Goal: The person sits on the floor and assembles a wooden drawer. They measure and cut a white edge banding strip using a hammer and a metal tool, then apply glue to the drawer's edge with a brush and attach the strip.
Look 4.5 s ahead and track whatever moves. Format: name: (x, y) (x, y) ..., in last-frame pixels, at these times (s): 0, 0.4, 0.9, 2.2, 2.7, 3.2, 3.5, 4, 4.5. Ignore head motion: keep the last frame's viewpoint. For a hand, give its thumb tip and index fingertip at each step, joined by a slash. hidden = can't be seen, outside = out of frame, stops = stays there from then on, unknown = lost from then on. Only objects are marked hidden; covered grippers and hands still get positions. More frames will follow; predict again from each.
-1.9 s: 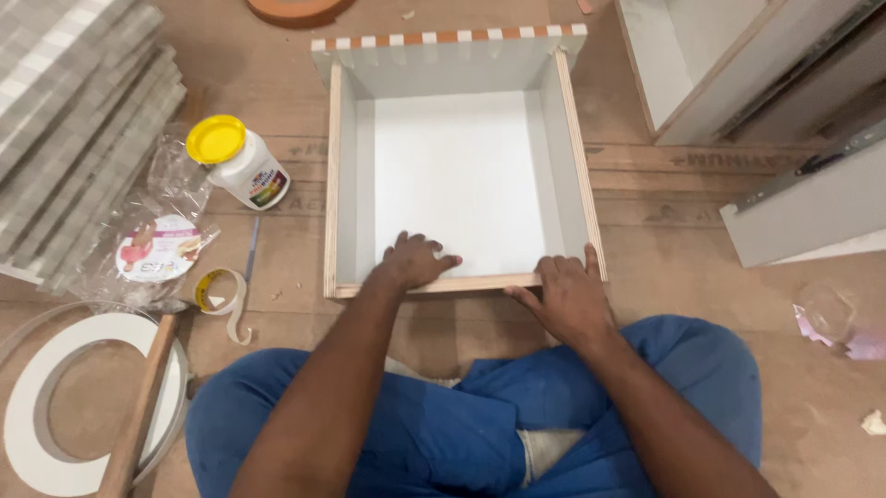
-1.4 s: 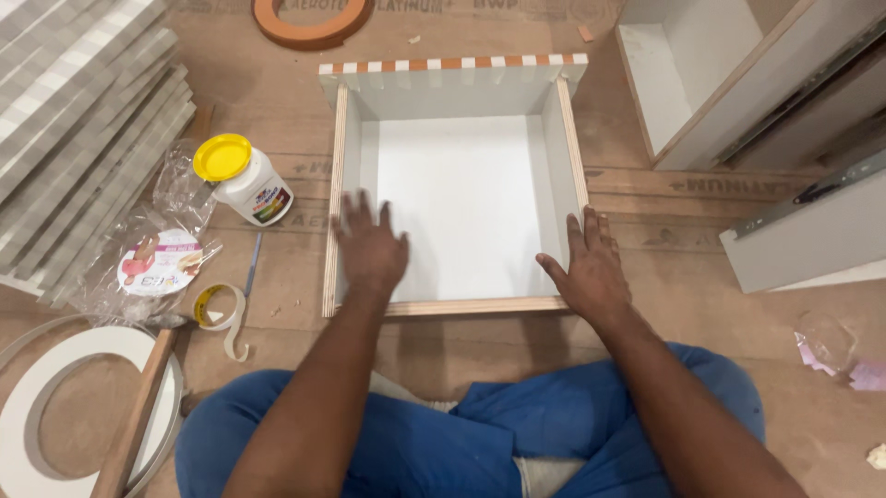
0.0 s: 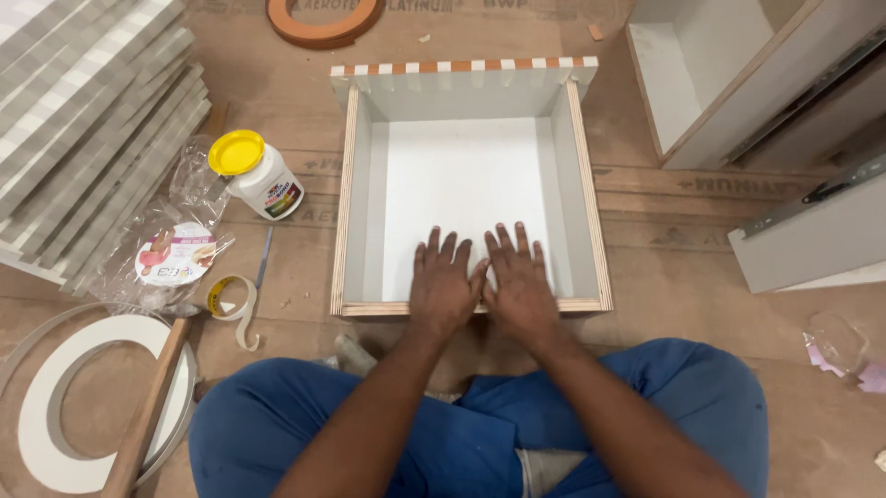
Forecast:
white wooden drawer: (468, 194) (468, 194) (465, 196) (486, 191) stops
wooden-handled hammer: (152, 404) (152, 404) (152, 404) (152, 385) outside outside stops
roll of white edge banding: (105, 404) (105, 404) (105, 404) (105, 404) (105, 404) (91, 392) (92, 375) (201, 332) hidden
white edge banding strip: hidden hidden hidden hidden hidden hidden hidden (233, 252) (263, 243)
left hand: (486, 263)/(463, 243) (398, 242)/(341, 216) (368, 110)/(337, 93) (161, 394)/(137, 384) outside (148, 446)/(110, 433) (119, 382)/(90, 373) (245, 280)/(203, 304) (249, 257)/(215, 297)
right hand: (482, 280)/(491, 235) (529, 259)/(571, 216) (547, 111)/(561, 108) (446, 376)/(455, 405) (393, 341)/(395, 354) (370, 318)/(381, 332) (352, 298)/(356, 308) (233, 233)/(252, 215) (287, 194)/(299, 196)

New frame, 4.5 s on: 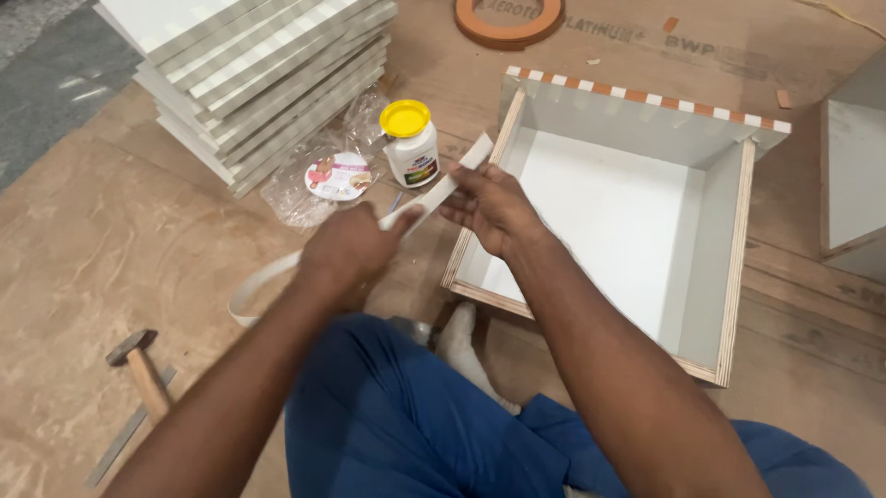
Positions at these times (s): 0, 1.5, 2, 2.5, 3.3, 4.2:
white edge banding strip: (422, 205) (484, 185) stops
left hand: (414, 213)/(370, 237) (445, 266)/(448, 282) (449, 271)/(464, 288) (452, 276)/(461, 291) stops
right hand: (455, 169)/(461, 174) (511, 108)/(525, 90) (495, 123)/(515, 97) stops

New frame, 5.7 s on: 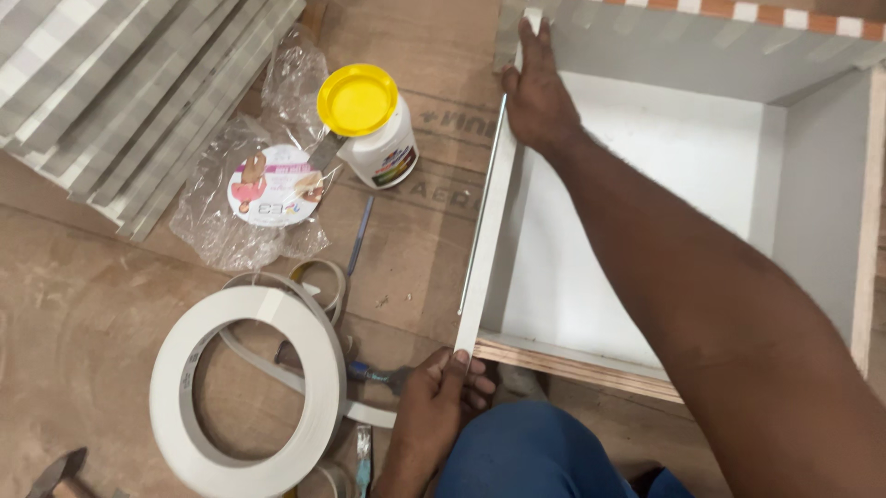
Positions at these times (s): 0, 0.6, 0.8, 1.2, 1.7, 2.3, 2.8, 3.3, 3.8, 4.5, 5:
white edge banding strip: (496, 194) (494, 190) (496, 191) (492, 192) (495, 191) (500, 203) (492, 191) (497, 195) (530, 253) (717, 413) (687, 432)
chisel with dark wooden handle: (363, 372) (363, 372) (363, 372) (363, 372) (363, 372) (363, 372) (363, 372) (363, 372) (363, 372) (372, 382) (364, 348)
left hand: (461, 351)/(484, 372) (464, 351)/(486, 375) (464, 352)/(487, 375) (464, 351)/(487, 374) (461, 353)/(483, 376) (461, 370)/(478, 385) (453, 357)/(470, 375) (448, 369)/(462, 377) (441, 403)/(452, 412) outside (347, 401)/(356, 380)
right hand: (507, 65)/(530, 16) (505, 67)/(525, 22) (507, 66)/(527, 22) (494, 70)/(523, 25) (464, 298)/(495, 188) (465, 279)/(503, 174) (494, 103)/(526, 42) (499, 98)/(527, 39) (466, 399)/(460, 381) (544, 477)/(553, 441) outside

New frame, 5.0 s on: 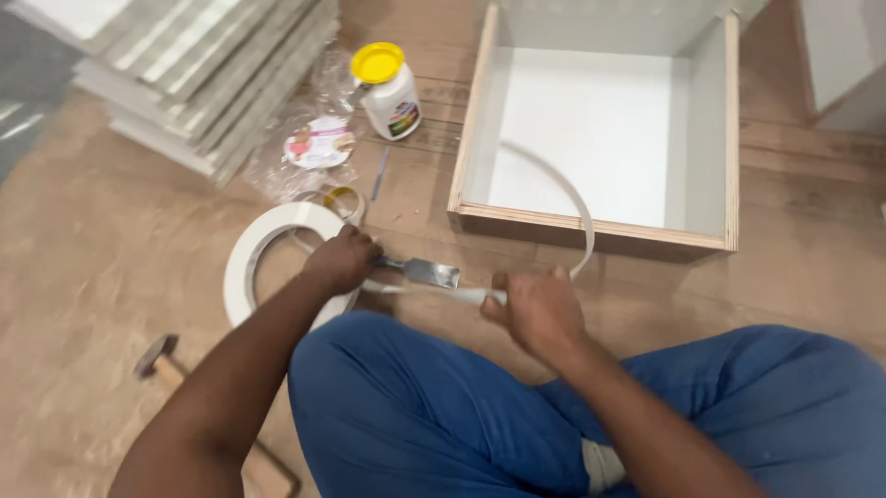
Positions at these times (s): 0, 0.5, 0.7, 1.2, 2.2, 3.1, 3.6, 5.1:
wooden-handled hammer: (215, 415) (215, 415) (215, 415) (215, 415) (215, 415) (215, 415) (215, 415) (530, 351)
white edge banding strip: (584, 214) (561, 255) (555, 248) (561, 249) (604, 257) (618, 258) (596, 258) (603, 254)
chisel with dark wooden handle: (388, 263) (389, 242) (374, 247) (477, 265) (533, 270) (566, 269) (562, 280) (568, 276)
left hand: (374, 264)/(380, 255) (378, 246)/(380, 238) (383, 253)/(382, 241) (489, 267)/(498, 262) (556, 294)/(552, 290) (588, 286)/(585, 278) (246, 281)/(220, 275) (459, 464)/(459, 370)
right hand: (490, 307)/(502, 298) (541, 292)/(551, 287) (548, 290)/(555, 282) (547, 296)/(550, 289) (560, 286)/(555, 267) (543, 289)/(539, 267) (539, 306)/(545, 277) (541, 300)/(552, 282)

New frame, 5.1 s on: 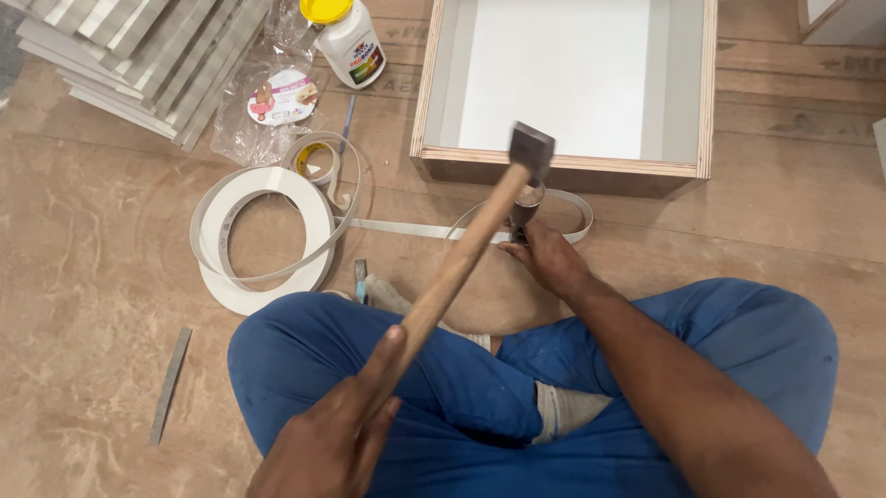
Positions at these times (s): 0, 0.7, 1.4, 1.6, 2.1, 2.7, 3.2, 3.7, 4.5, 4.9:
wooden-handled hammer: (440, 290) (428, 290) (142, 374) (182, 405) (164, 361) stops
roll of white edge banding: (264, 239) (264, 239) (264, 239) (264, 239) (264, 239) (230, 245) (217, 241) (228, 243) stops
white edge banding strip: (568, 196) (585, 214) (585, 214) (585, 214) (585, 214) (585, 214) (585, 214) (585, 214) (579, 210) (593, 191)
chisel with dark wooden handle: (522, 219) (515, 218) (454, 283) (551, 240) (650, 243) (660, 248) stops
left hand: (395, 407)/(391, 317) (396, 398)/(394, 313) (197, 413)/(168, 433) (225, 438)/(195, 455) (335, 278)/(297, 220) (285, 286)/(263, 261) (224, 216)/(225, 194) outside (385, 177)/(394, 183) (420, 177)/(415, 147)
right hand: (502, 246)/(514, 228) (503, 245)/(514, 226) (480, 305)/(470, 271) (584, 257)/(569, 230) (679, 258)/(679, 254) (414, 251)/(420, 220) (313, 243)/(331, 192) (376, 120)/(378, 121) (558, 212)/(561, 191) (591, 178)/(580, 175)

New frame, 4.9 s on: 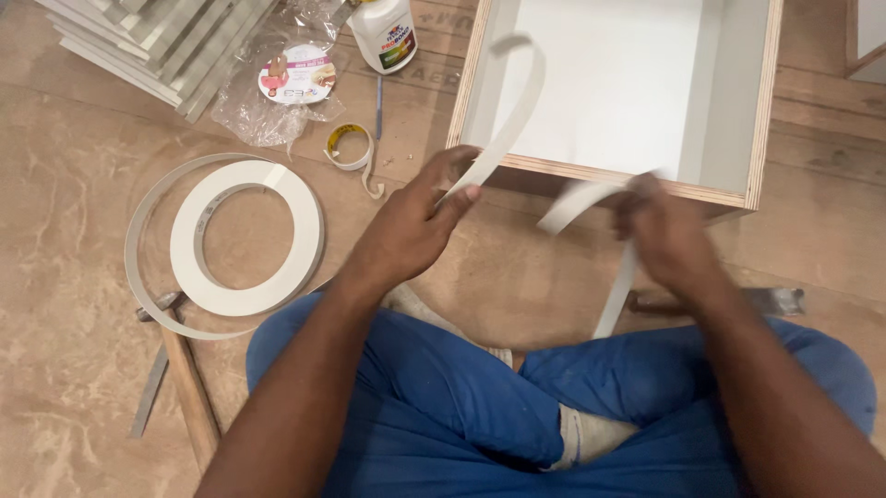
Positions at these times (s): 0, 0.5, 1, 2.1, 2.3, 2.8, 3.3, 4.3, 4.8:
white edge banding strip: (630, 214) (541, 204) (636, 141) (677, 114) (676, 122) (690, 119) (704, 110) (680, 141) (679, 137)
left hand: (472, 191)/(469, 157) (523, 242)/(535, 196) (522, 192)/(493, 168) (565, 263)/(555, 251) (583, 266)/(579, 251) (565, 268)/(595, 205) (585, 245)/(591, 216) (553, 281)/(559, 248) (509, 209)/(509, 218)
right hand: (639, 204)/(625, 199) (614, 133)/(582, 144) (660, 116)/(667, 75) (751, 41)/(726, 37) (749, 54)/(704, 81) (760, 55)/(766, 44) (790, 38)/(776, 40) (761, 77)/(755, 64) (809, 91)/(824, 66)

